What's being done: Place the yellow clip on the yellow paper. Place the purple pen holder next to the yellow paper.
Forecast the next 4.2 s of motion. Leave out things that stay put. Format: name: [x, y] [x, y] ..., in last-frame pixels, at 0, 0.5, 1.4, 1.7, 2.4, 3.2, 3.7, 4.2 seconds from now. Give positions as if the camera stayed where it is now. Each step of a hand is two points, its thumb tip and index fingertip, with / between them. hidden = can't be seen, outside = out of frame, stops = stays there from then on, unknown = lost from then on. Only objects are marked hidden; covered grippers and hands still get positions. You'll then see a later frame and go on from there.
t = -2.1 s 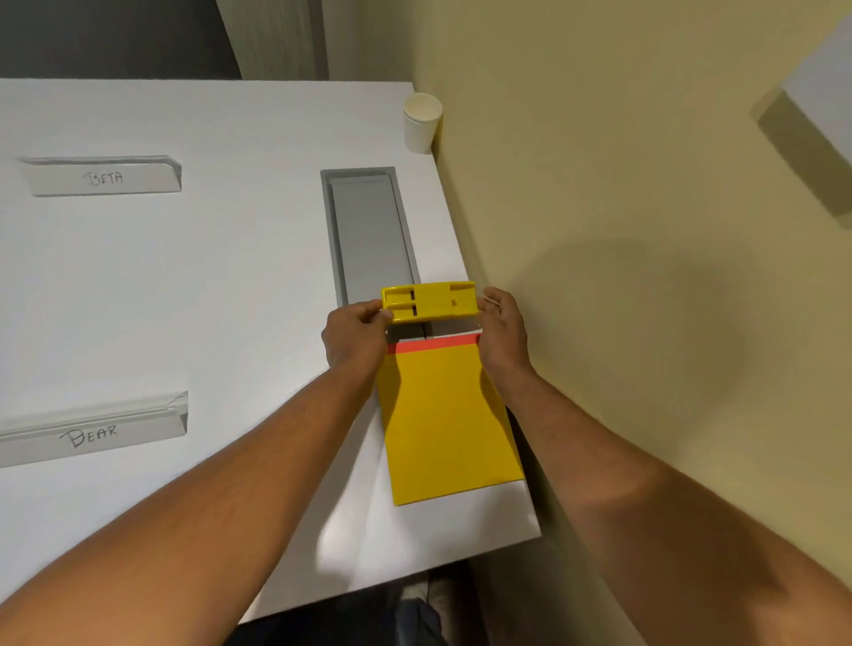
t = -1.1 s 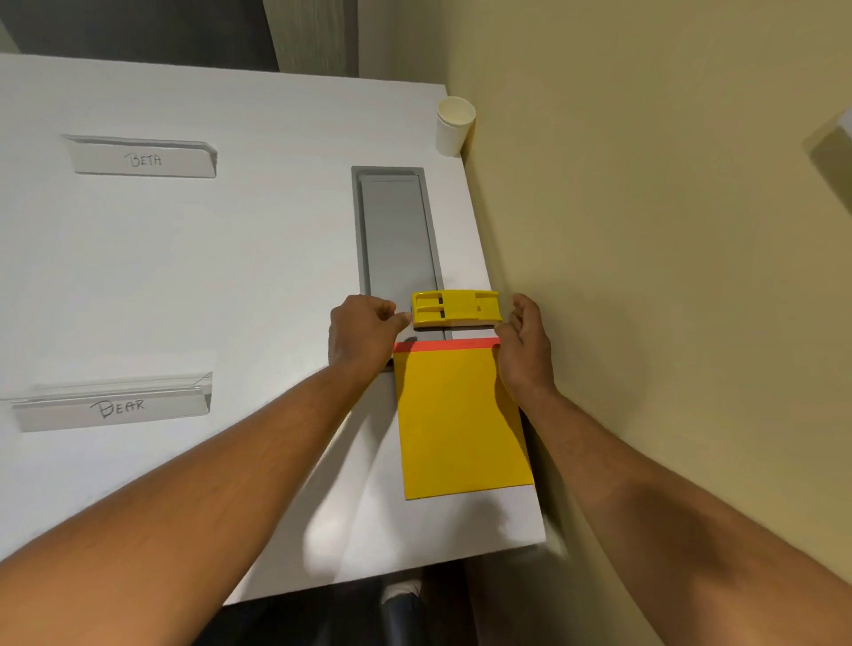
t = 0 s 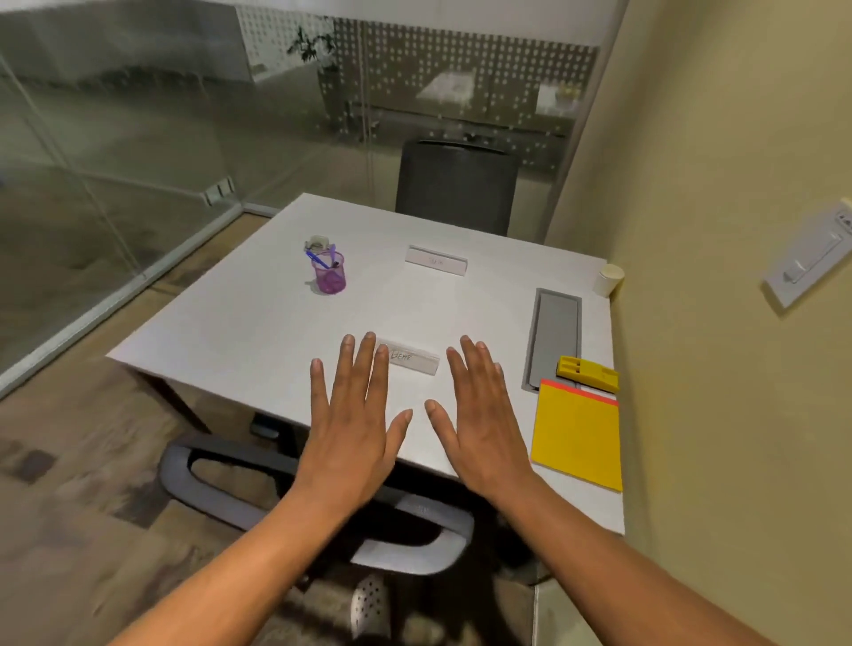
left hand: [401, 409]/[372, 349] [201, 524]/[137, 457] outside outside outside outside [79, 187]/[89, 168] [174, 168]/[194, 153]
right hand: [434, 397]/[456, 347] [224, 504]/[257, 411] outside outside outside outside/[13, 190] [90, 173]/[124, 165] [169, 156]/[204, 159]

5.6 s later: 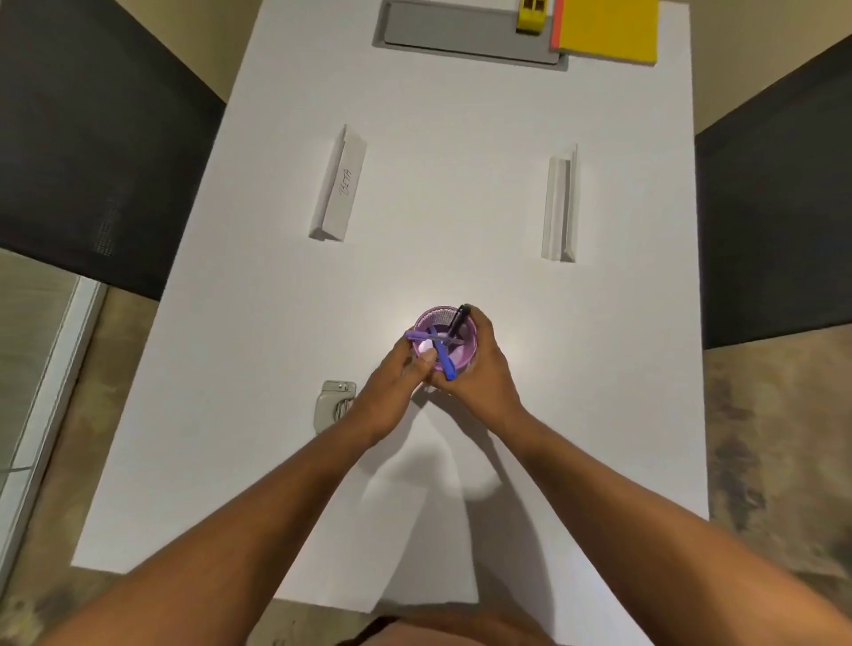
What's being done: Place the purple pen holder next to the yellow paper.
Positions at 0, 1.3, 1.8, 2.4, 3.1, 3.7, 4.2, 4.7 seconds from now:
purple mesh pen holder with pens: [443, 341] outside outside outside outside outside outside outside
left hand: [431, 347]/[436, 329] outside outside outside outside outside outside outside
right hand: [420, 375]/[458, 315] outside outside outside outside outside outside outside

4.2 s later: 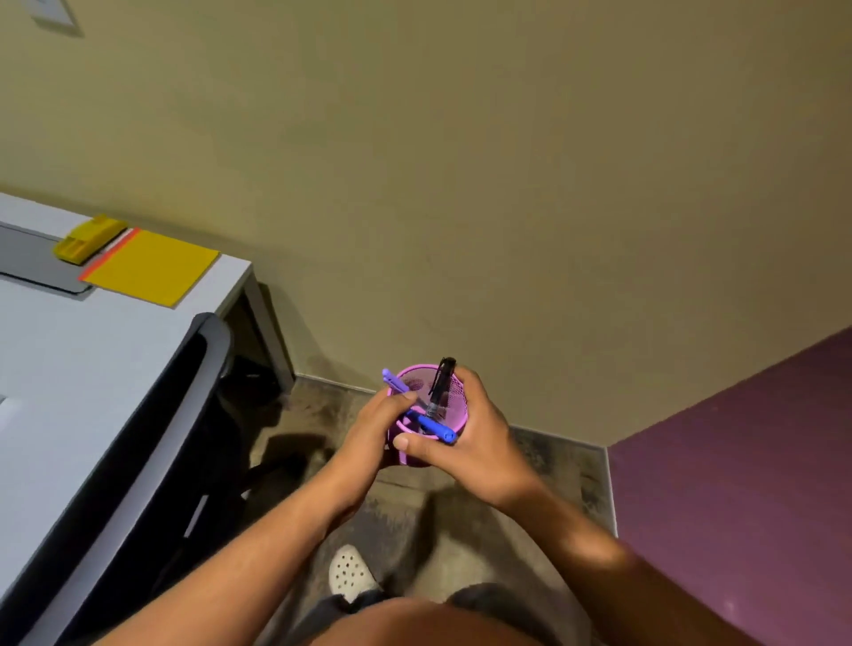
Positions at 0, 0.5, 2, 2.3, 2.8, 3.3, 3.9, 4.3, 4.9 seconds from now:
purple mesh pen holder with pens: [427, 404] [315, 284] [94, 230] [51, 189] [46, 200] [53, 208] stops
left hand: [416, 393]/[436, 387] [295, 270]/[314, 269] [33, 238]/[75, 240] [81, 285]/[72, 299] [102, 296]/[72, 296] [97, 291]/[73, 298] [98, 289]/[67, 295] [102, 289]/[71, 286] [73, 246]/[20, 228]
right hand: [409, 443]/[429, 380] [305, 301]/[306, 257] [65, 230]/[70, 210] [32, 193]/[38, 168] [20, 201]/[36, 174] [31, 210]/[45, 183] [43, 223]/[56, 171] [119, 249]/[95, 222] [104, 230]/[72, 201]

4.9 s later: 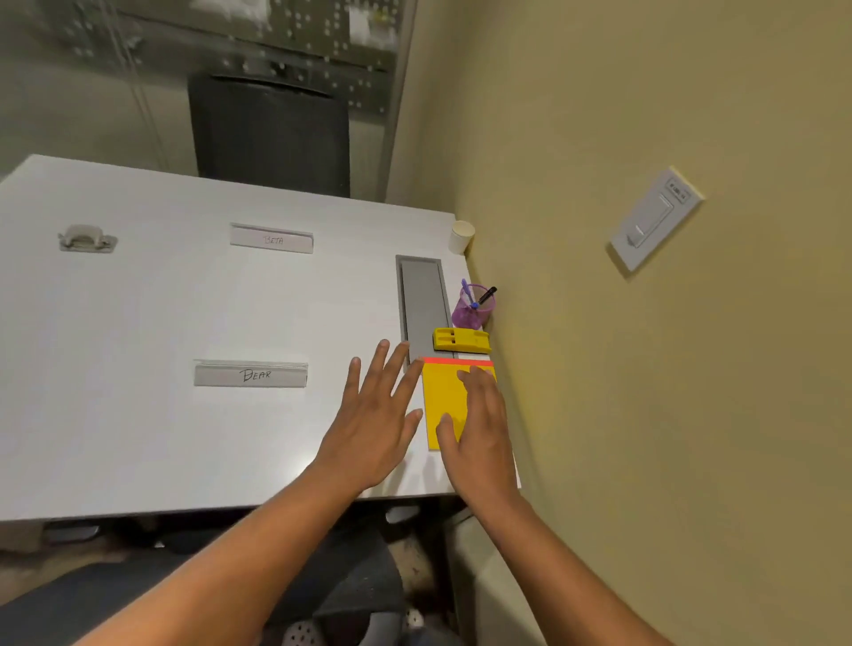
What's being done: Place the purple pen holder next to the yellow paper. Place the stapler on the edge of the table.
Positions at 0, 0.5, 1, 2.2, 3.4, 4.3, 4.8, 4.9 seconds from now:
left hand: [417, 408]/[414, 360] [457, 453]/[447, 386] [394, 626]/[360, 537] unknown
right hand: [449, 416]/[462, 374] [502, 452]/[516, 400] [447, 604]/[462, 529] unknown

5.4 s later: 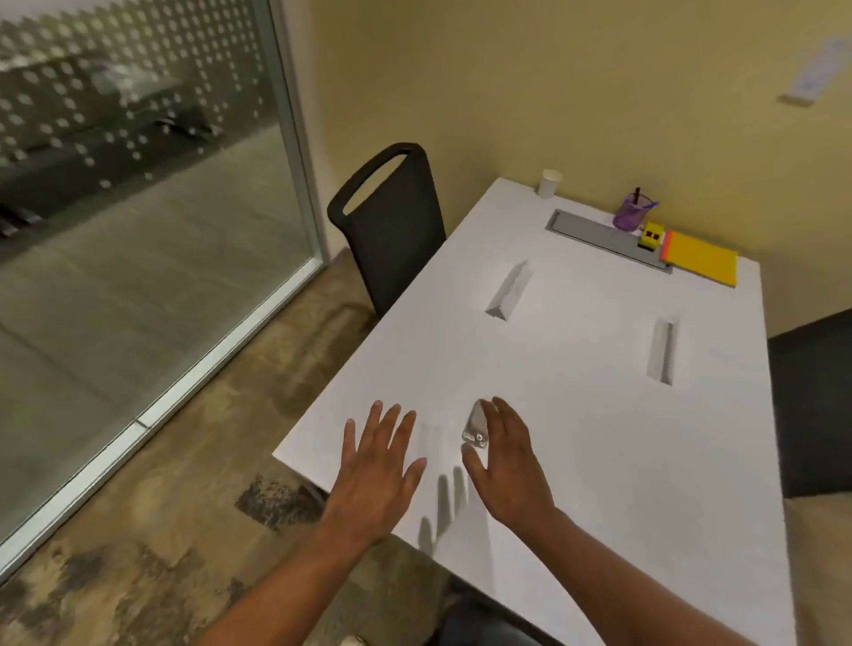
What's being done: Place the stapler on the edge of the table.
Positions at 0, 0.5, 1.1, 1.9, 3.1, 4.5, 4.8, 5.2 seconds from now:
small gray stapler (hole punch): [475, 424] [481, 420] [483, 422] [373, 413] [35, 386] [280, 146] [327, 126] [374, 112]
left hand: [424, 454]/[411, 416] [471, 429]/[465, 416] [481, 413]/[475, 421] [368, 389]/[372, 400] outside [269, 110]/[276, 125] [321, 94]/[326, 112] [374, 85]/[374, 96]
right hand: [460, 439]/[485, 397] [478, 430]/[495, 400] [484, 420]/[496, 395] [370, 369]/[375, 369] [4, 351]/outside [278, 116]/[274, 120] [323, 95]/[320, 99] [373, 78]/[376, 83]

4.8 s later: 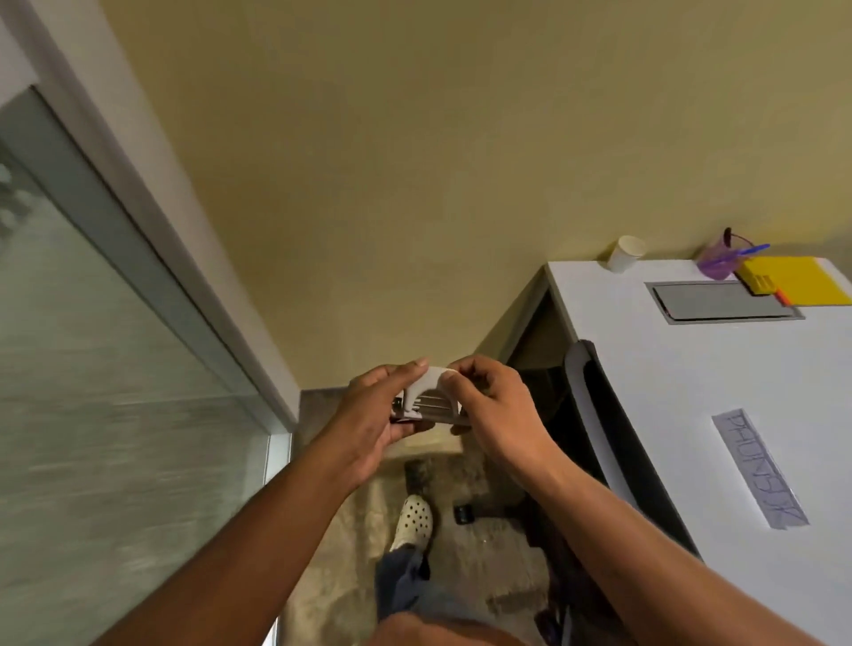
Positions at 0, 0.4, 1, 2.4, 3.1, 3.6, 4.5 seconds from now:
small gray stapler (hole punch): [430, 397] [464, 281] [537, 207] [683, 269] [682, 256] stops
left hand: [426, 364]/[426, 376] [466, 267]/[461, 281] [547, 205]/[535, 217] [617, 301]/[626, 304] [606, 308]/[630, 304] stops
right hand: [447, 374]/[443, 384] [477, 264]/[478, 267] [563, 192]/[569, 202] [658, 274]/[700, 277] [659, 263]/[698, 259] [661, 265]/[693, 265] [683, 263]/[711, 267]

